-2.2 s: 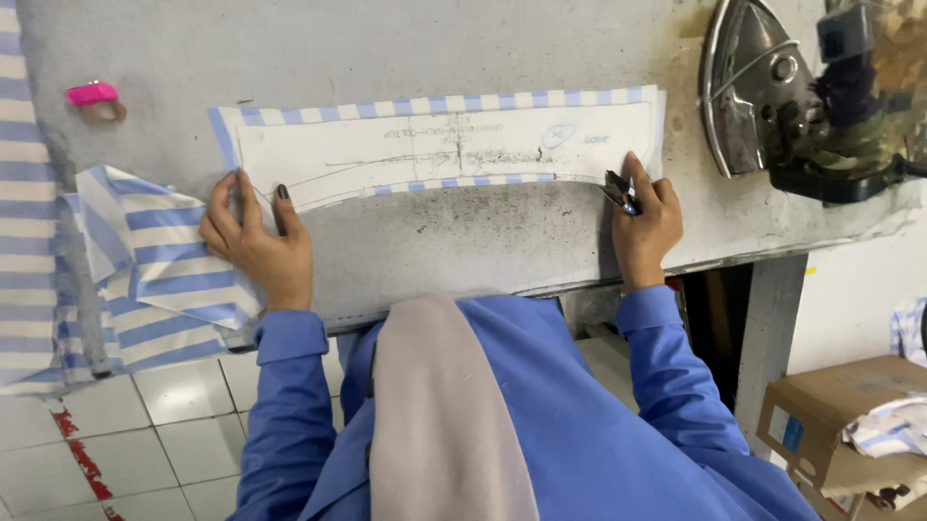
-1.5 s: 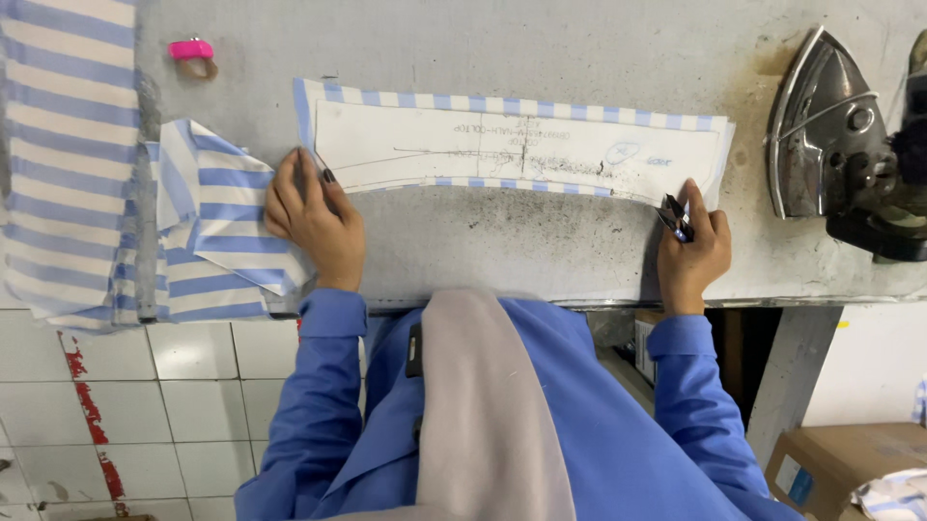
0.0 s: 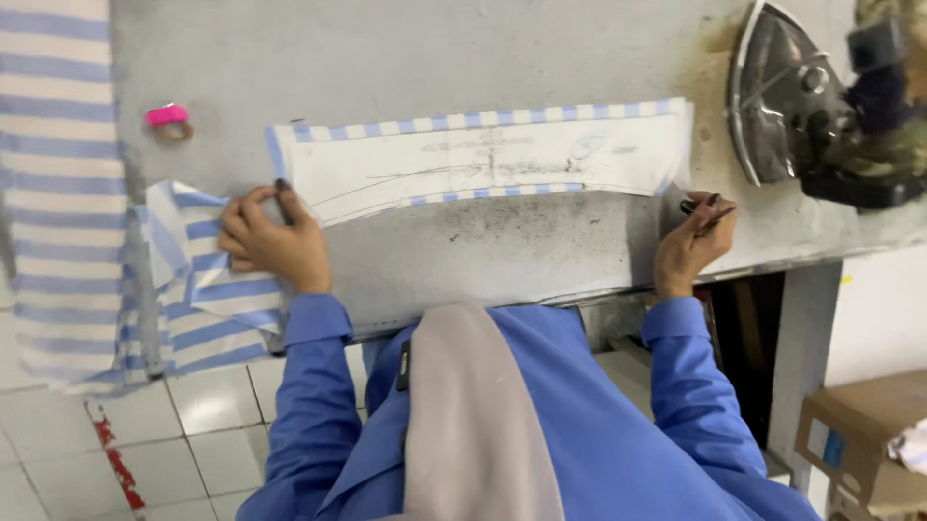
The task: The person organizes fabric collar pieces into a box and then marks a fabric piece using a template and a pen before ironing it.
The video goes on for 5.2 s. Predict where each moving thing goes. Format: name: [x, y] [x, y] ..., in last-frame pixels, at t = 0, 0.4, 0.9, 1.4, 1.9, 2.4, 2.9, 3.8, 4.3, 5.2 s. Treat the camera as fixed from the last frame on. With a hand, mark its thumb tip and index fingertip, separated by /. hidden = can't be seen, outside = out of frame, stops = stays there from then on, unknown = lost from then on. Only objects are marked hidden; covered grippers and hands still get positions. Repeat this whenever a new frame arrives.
black thread snips: [705, 214] [725, 222] [673, 220] [570, 233] [568, 233] [566, 231] [542, 255] [420, 247] [420, 247] [458, 280]
left hand: [287, 197]/[277, 202] [283, 195]/[271, 194] [540, 231]/[554, 192] [560, 216]/[580, 184] [561, 213]/[582, 184] [561, 212]/[582, 183] [468, 225]/[487, 207] [376, 233]/[390, 205] [376, 233]/[389, 204] [447, 206]/[460, 197]
right hand: [717, 209]/[692, 205] [735, 211]/[722, 193] [707, 210]/[670, 201] [590, 215]/[567, 246] [583, 212]/[563, 243] [581, 211]/[564, 242] [556, 238]/[533, 261] [415, 233]/[400, 267] [412, 227]/[400, 263] [511, 243]/[516, 228]

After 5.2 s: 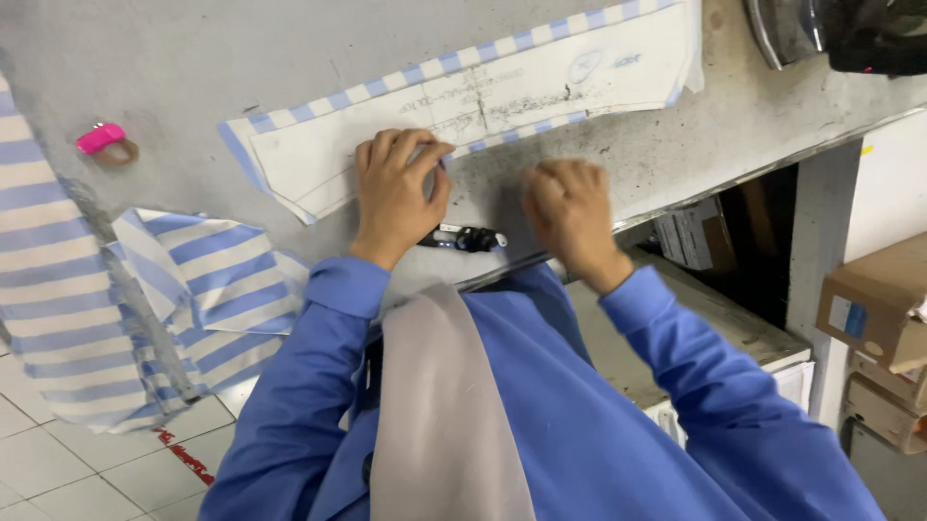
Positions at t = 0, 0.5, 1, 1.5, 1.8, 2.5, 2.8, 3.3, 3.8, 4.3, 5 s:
steam iron with camouflage-wrapped handle: [833, 26] [833, 26] outside [680, 155] [625, 144] [668, 105] [675, 160] [570, 121] [632, 93] [550, 144] [601, 136]
left hand: [440, 175]/[453, 162] [548, 152]/[526, 126] [533, 129]/[516, 118] [537, 126]/[517, 121] [532, 122]/[516, 118] [479, 151]/[472, 144] [482, 148]/[465, 139] [456, 166]/[442, 154] [446, 163]/[431, 154] [427, 153]/[423, 153] [413, 172]/[396, 162]
right hand: [517, 201]/[520, 185] [580, 109]/[583, 109] outside [696, 144]/[720, 128] [623, 194]/[637, 158] [661, 137]/[685, 108] [657, 191]/[683, 161] [555, 182]/[577, 140] [626, 124]/[644, 95] [532, 208]/[526, 166] [585, 201]/[585, 165]

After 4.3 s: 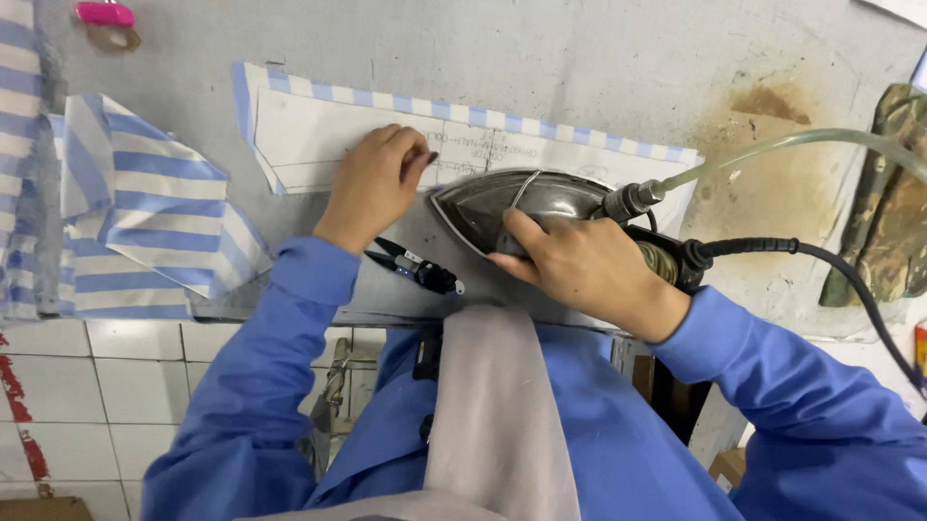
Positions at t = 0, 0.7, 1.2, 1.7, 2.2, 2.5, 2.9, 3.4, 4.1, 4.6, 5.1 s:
white paper collar template: [478, 151] [478, 151] [478, 151] [478, 151] [478, 151] [478, 151] [478, 151] [478, 151] [448, 97] [369, 313] [468, 341]
steam iron with camouflage-wrapped handle: [543, 221] [588, 236] [510, 197] [557, 212] [470, 184] [454, 166] [563, 175] [775, 195] [809, 183] stops
blue-and-white striped collar piece: [156, 200] [156, 200] [156, 200] [156, 200] [156, 200] [156, 200] [156, 200] [156, 200] [156, 200] [130, 158] [149, 193]
left hand: [430, 175]/[426, 174] [409, 186]/[397, 169] [378, 197]/[372, 180] [384, 184]/[371, 171] [319, 153]/[321, 142] [276, 156]/[279, 138] [416, 194]/[343, 95] [356, 155]/[317, 114] [312, 200]/[287, 166] [173, 205]/[152, 182] [103, 205]/[116, 221]
right hand: [503, 269]/[515, 228] [553, 285]/[567, 253] [458, 245]/[475, 207] [510, 251]/[528, 218] [408, 226]/[426, 188] [386, 201]/[403, 161] [524, 198]/[551, 172] [816, 166]/[831, 167] [559, 128]/[576, 122] [519, 282]/[468, 268] [280, 296]/[249, 243]

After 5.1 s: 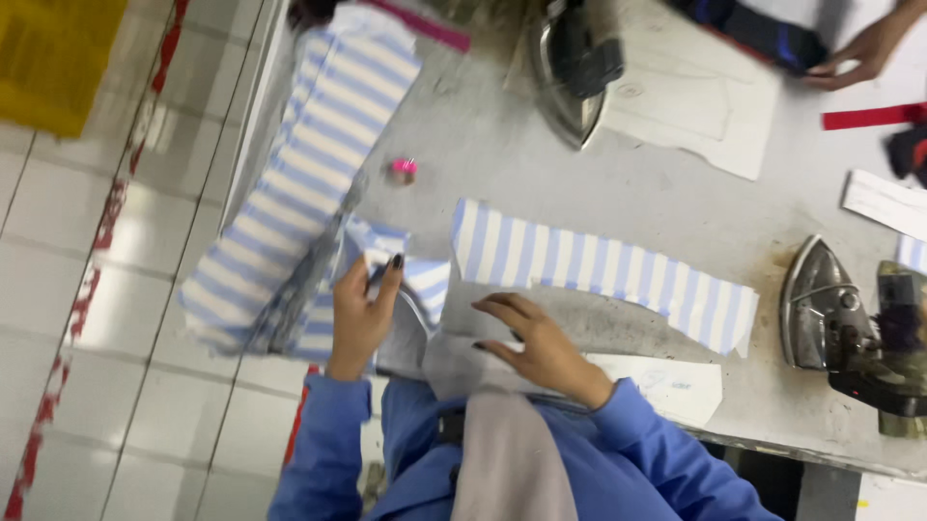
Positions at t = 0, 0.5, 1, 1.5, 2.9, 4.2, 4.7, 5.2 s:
blue-and-white striped collar piece: [605, 268] [605, 268] [605, 268] [605, 268] [560, 305] [540, 337] [475, 300] hidden
blue-and-white striped collar piece: [403, 275] [522, 336] [605, 284] [564, 293] [564, 326] [547, 337] [488, 293] [358, 283]
left hand: [401, 274]/[396, 286] [446, 279]/[458, 260] [465, 251]/[470, 235] [450, 276]/[443, 261] [545, 339]/[529, 289] [492, 346]/[511, 333] [447, 361]/[442, 359] [257, 349]/[236, 344]
right hand: [488, 348]/[480, 308] [577, 397]/[581, 387] [752, 353]/[747, 344] [718, 357]/[714, 354] [584, 343]/[580, 323] [538, 361]/[578, 299] [513, 242]/[520, 228] [395, 208]/[393, 182]

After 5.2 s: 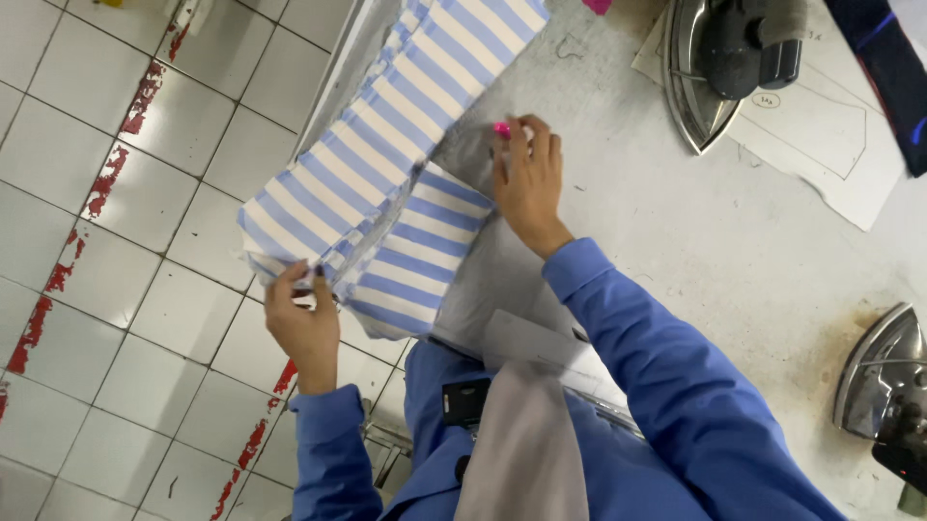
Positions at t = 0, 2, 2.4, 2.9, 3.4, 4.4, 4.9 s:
blue-and-white striped collar piece: hidden [590, 278] [498, 53] [738, 332] [692, 395] [678, 320] [807, 382]
blue-and-white striped collar piece: hidden [720, 289] [546, 358] [570, 344] [588, 355] stops
left hand: [323, 282]/[304, 273] [510, 94]/[499, 72] [417, 4]/[416, 36] [793, 366]/[767, 329] [636, 241]/[645, 226] [567, 245]/[559, 234] [733, 238]/[726, 213]
right hand: [498, 169]/[506, 141] outside/[848, 419] [616, 365]/[633, 394] [708, 420]/[703, 404] [751, 512]/[737, 498] [784, 383]/[830, 382] [799, 371]/[773, 357]

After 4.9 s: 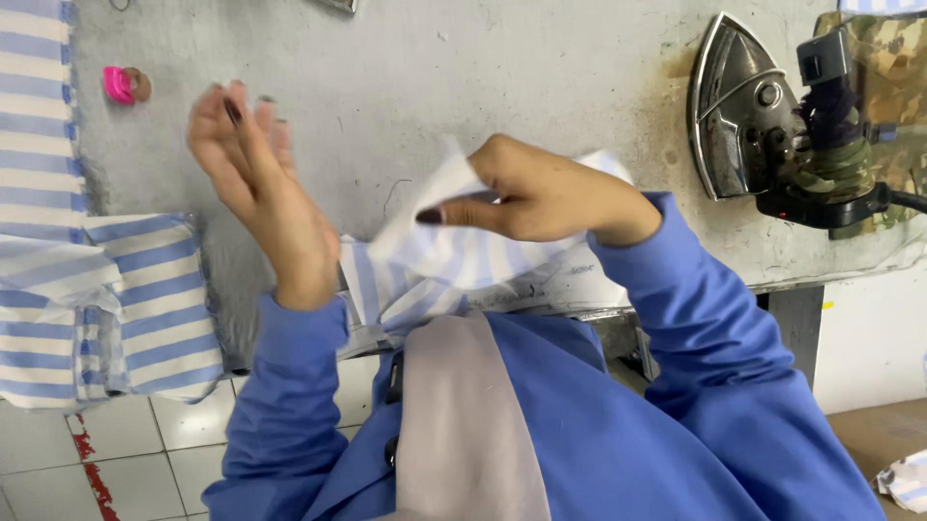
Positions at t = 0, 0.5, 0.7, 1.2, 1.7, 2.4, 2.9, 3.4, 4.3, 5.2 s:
white paper collar template: [521, 294] [521, 294] [521, 294] [521, 294] [521, 294] [521, 294] [521, 294] [574, 272] [558, 184] [425, 290]
blue-and-white striped collar piece: [478, 232] [554, 153] [488, 173] [446, 184] [454, 175] [447, 173] stops
blue-and-white striped collar piece: [391, 294] [391, 294] [391, 294] [391, 294] [391, 294] [391, 294] [391, 294] [398, 281] [485, 252] [440, 246]
left hand: [252, 133]/[243, 103] [370, 234]/[370, 202] [301, 208]/[306, 182] [244, 186]/[246, 176] [254, 177]/[251, 174] [244, 183]/[234, 172] [273, 208]/[234, 190] [361, 300]/[368, 287] [454, 304]/[484, 298] [368, 255]/[363, 290]
right hand: [445, 230]/[425, 227] [754, 104]/[749, 59] [667, 166]/[655, 150] [639, 162]/[639, 180] [650, 158]/[654, 158] [603, 196]/[617, 160] [608, 201]/[657, 173] [473, 285]/[462, 263] [605, 220]/[593, 224] [480, 274]/[492, 271]

